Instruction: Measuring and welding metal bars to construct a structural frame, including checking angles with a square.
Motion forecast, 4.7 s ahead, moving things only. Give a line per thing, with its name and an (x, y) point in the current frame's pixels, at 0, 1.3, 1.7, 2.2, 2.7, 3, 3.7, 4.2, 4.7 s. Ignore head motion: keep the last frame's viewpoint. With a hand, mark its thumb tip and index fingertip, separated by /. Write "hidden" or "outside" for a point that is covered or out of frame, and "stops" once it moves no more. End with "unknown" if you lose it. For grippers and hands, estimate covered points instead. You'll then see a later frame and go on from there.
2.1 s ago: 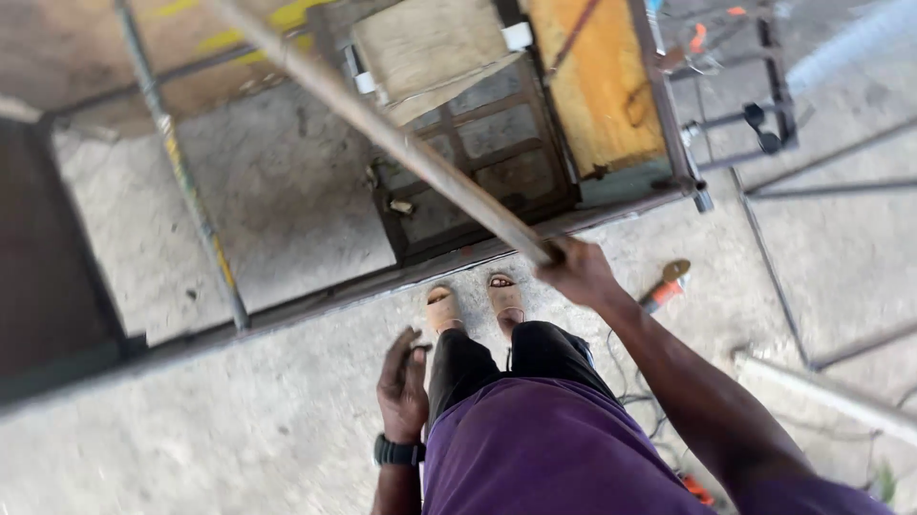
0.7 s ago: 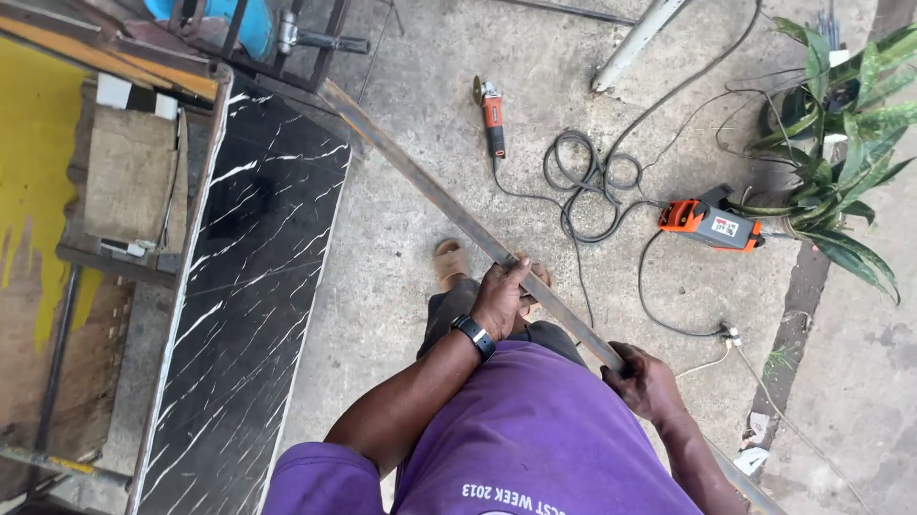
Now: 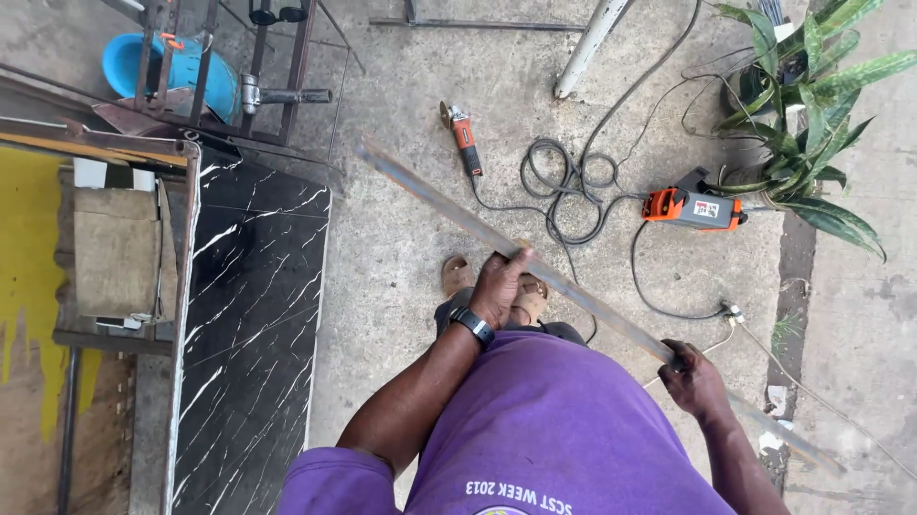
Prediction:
long rusty steel angle bar: (595, 306) (746, 161) (782, 78) outside outside outside outside outside outside
left hand: (532, 251)/(534, 250) (529, 104)/(520, 100) (537, 86)/(525, 86) (600, 84)/(582, 101) outside outside outside outside outside
right hand: (665, 367)/(662, 340) (711, 290)/(715, 313) (751, 206)/(758, 230) (862, 39)/(859, 66) outside outside outside outside outside

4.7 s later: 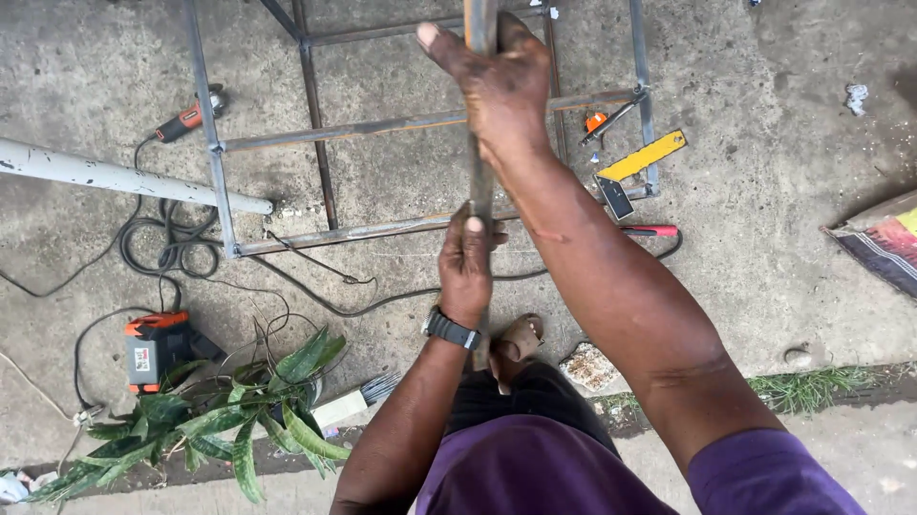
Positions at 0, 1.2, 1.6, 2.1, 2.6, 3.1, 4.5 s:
long rusty steel angle bar: (481, 169) (488, 135) (490, 134) (495, 133) (496, 134) (488, 135) (485, 156)
left hand: (476, 226)/(475, 201) (509, 274)/(513, 286) (508, 258)/(511, 269) (513, 256)/(515, 263) (515, 255)/(517, 263) (507, 255)/(511, 264) (499, 248)/(508, 259)
right hand: (425, 32)/(481, 57) (476, 68)/(478, 65) (481, 59)/(482, 51) (487, 56)/(489, 46) (486, 55)/(487, 45) (477, 58)/(478, 49) (630, 19)/(633, 5)

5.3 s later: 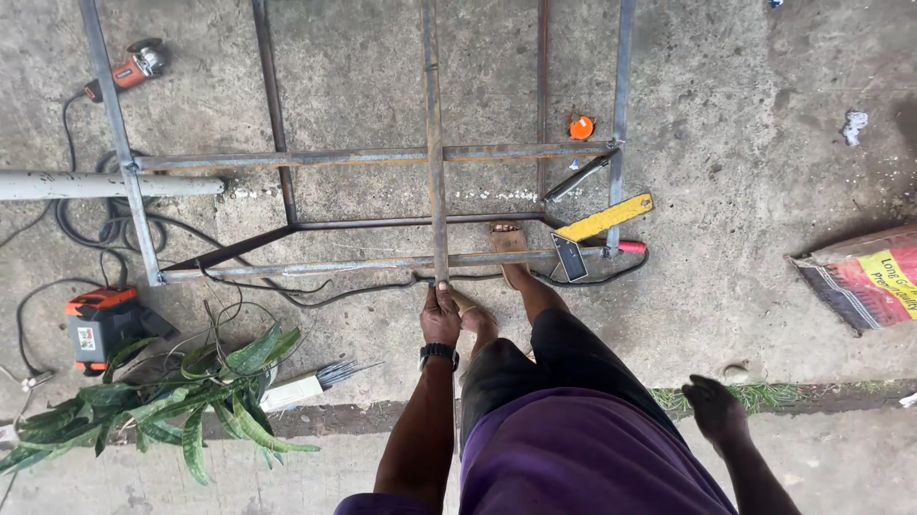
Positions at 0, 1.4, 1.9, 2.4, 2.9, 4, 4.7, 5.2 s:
right hand: (684, 387)/(688, 378) (681, 373)/(685, 363) (675, 367)/(682, 357) (672, 361)/(680, 353) (669, 362)/(677, 353) (665, 360)/(672, 352) stops

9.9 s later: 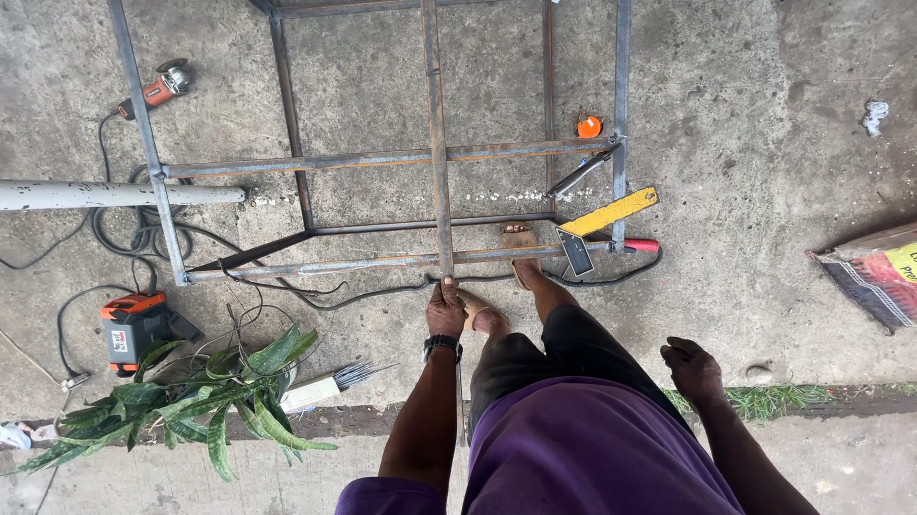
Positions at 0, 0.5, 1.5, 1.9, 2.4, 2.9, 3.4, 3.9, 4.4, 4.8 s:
long rusty steel angle bar: (441, 197) (438, 196) (440, 186) (439, 188) (438, 185) (436, 192) (414, 181) stops
left hand: (446, 277)/(459, 287) (440, 278)/(452, 288) (467, 288)/(458, 297) (459, 290)/(449, 289) (460, 290)/(445, 283) (455, 305)/(433, 295) (413, 344)/(400, 339) (540, 338)/(530, 327) (664, 367)/(653, 361) (718, 306)/(694, 311)
right hand: (662, 347)/(668, 339) (660, 344)/(668, 337) (678, 302)/(682, 294) (666, 341)/(672, 333) (668, 361)/(674, 352) (683, 439)/(679, 427) (701, 446)/(698, 427) (773, 408)/(772, 399) outside outside

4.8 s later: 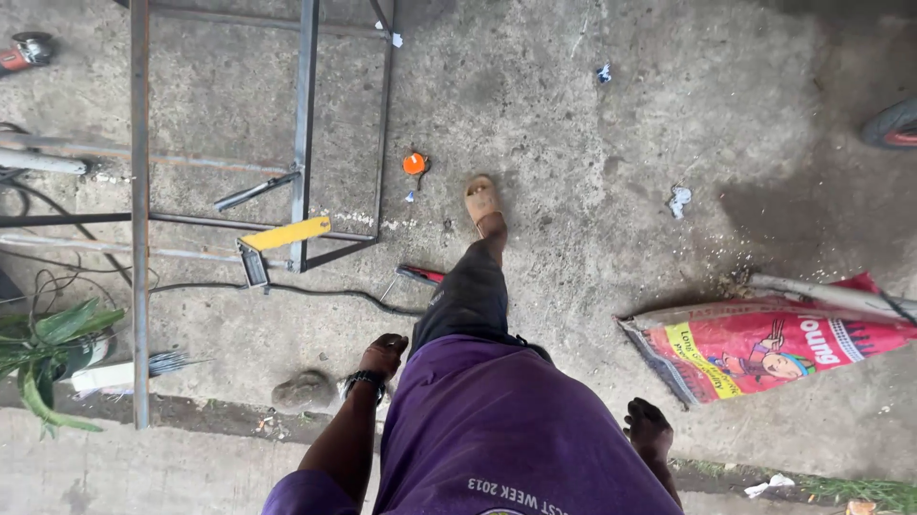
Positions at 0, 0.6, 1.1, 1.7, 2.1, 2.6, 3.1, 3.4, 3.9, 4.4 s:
left hand: (409, 337)/(403, 340) (434, 200)/(435, 211) (413, 182)/(422, 197) outside/(385, 26) outside/(371, 4) outside outside outside outside outside
right hand: (631, 403)/(631, 398) (681, 211)/(683, 205) (624, 107)/(625, 110) outside outside outside outside outside outside outside

